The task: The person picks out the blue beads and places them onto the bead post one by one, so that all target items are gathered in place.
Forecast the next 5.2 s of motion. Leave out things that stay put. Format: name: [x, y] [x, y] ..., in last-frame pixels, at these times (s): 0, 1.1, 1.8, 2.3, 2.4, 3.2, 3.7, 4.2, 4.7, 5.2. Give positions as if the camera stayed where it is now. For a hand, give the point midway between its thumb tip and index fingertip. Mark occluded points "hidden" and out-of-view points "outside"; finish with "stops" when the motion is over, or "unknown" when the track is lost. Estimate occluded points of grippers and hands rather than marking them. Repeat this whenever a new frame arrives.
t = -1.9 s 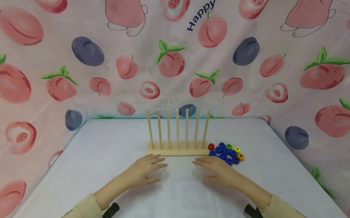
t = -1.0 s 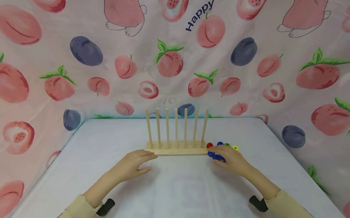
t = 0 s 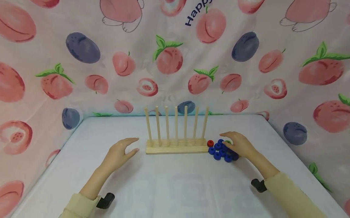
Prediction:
blue bead: [221, 142] [221, 142] [221, 142] [221, 142] [221, 142] [220, 141] [215, 141] [210, 143] [200, 145] [188, 143]
left hand: [140, 145] [150, 145] [153, 147] stops
right hand: [222, 139] [221, 139] [220, 140] [220, 142] [220, 142] [219, 140] [215, 141] [210, 142] [199, 144] [187, 141]

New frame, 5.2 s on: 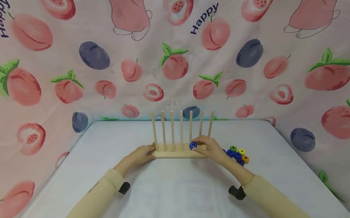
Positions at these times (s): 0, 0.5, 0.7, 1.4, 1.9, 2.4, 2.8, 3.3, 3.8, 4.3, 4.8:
blue bead: [193, 146] [186, 141] [182, 138] [171, 130] [169, 117] [163, 110] [161, 109] [162, 108] [162, 108] [165, 148] [165, 148]
right hand: [192, 145] [186, 140] [183, 138] [172, 130] [170, 117] [164, 110] [162, 108] stops

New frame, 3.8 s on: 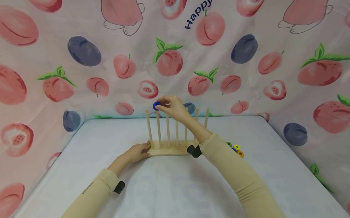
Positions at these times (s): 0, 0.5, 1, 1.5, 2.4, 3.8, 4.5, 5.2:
blue bead: [157, 106] [160, 146] stops
right hand: [157, 105] [158, 105] [158, 104] [164, 102] [180, 114] [218, 131] [228, 144] [229, 153]

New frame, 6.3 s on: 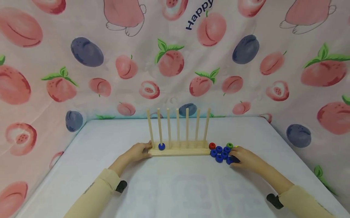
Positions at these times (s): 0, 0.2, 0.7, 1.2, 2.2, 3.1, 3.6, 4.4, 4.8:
blue bead: [230, 160] [230, 160] [226, 156] [221, 152] [207, 151] [195, 148] [189, 147] [179, 140] [174, 133]
right hand: [231, 160] [230, 161] [228, 157] [222, 153] [208, 151] [195, 147] [189, 147] [179, 140] [174, 133]

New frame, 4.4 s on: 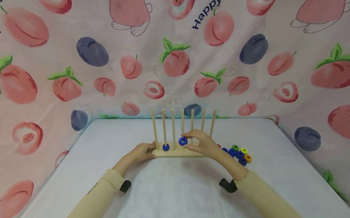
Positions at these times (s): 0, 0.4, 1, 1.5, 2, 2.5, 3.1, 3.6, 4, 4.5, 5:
blue bead: [183, 141] [178, 133] [170, 123] [165, 118] [162, 111] [163, 108] [163, 108] [166, 144] stops
right hand: [184, 141] [179, 135] [171, 125] [165, 119] [163, 112] [164, 109] [164, 108] [164, 108] [165, 107] [167, 105] [174, 106]

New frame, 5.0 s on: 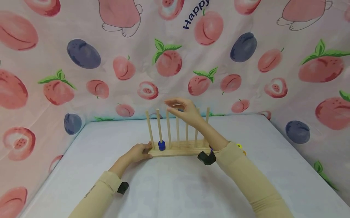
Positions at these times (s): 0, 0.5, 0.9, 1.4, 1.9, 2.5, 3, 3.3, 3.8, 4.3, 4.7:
right hand: [168, 106] [177, 112] [187, 118] [201, 125] [215, 126] [229, 130] [233, 135] [234, 140] [235, 147] [234, 151] [233, 151]

